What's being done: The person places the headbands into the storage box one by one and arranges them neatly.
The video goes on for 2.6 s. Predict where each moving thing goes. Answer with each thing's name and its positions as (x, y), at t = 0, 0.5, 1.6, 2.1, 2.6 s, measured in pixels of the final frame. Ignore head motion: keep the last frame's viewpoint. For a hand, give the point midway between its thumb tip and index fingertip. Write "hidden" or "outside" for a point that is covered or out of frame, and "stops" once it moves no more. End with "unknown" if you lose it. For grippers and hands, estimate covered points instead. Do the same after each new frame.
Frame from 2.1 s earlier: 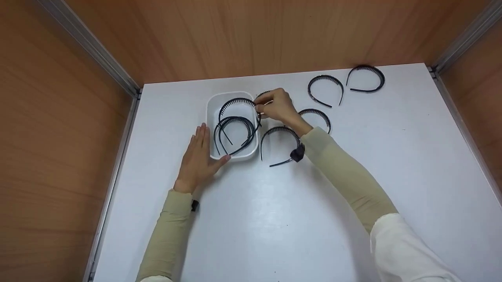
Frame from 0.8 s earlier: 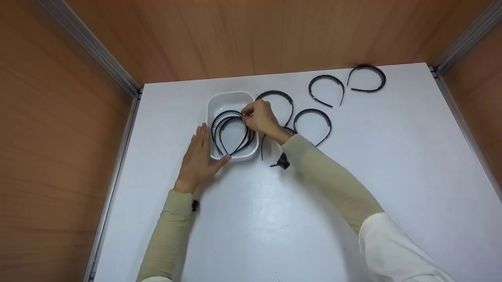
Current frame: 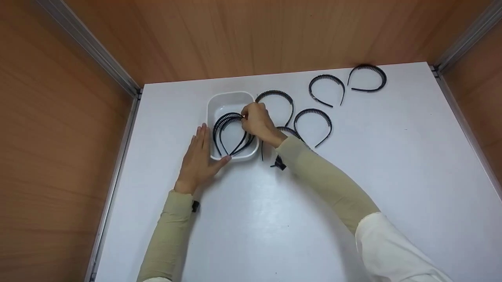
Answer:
right hand: (238, 118) (239, 117) (246, 111) (267, 104) (297, 85)

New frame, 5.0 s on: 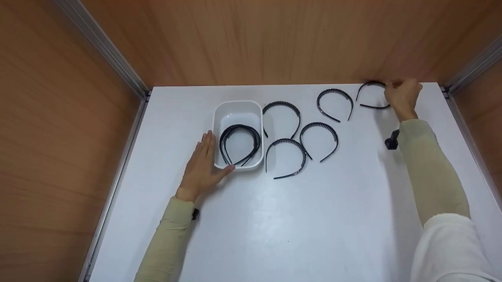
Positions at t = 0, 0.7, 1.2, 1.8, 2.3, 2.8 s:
black toothed headband: (374, 95) (376, 94) (377, 96) (378, 101) (377, 103) (378, 109)
right hand: (385, 81) (389, 99) (392, 101) (394, 104) stops

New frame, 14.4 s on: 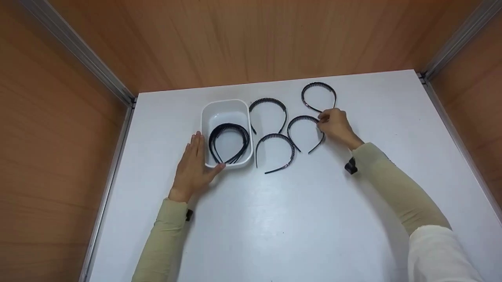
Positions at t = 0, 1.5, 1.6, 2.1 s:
black toothed headband: (306, 133) (307, 129) (307, 128) (304, 122)

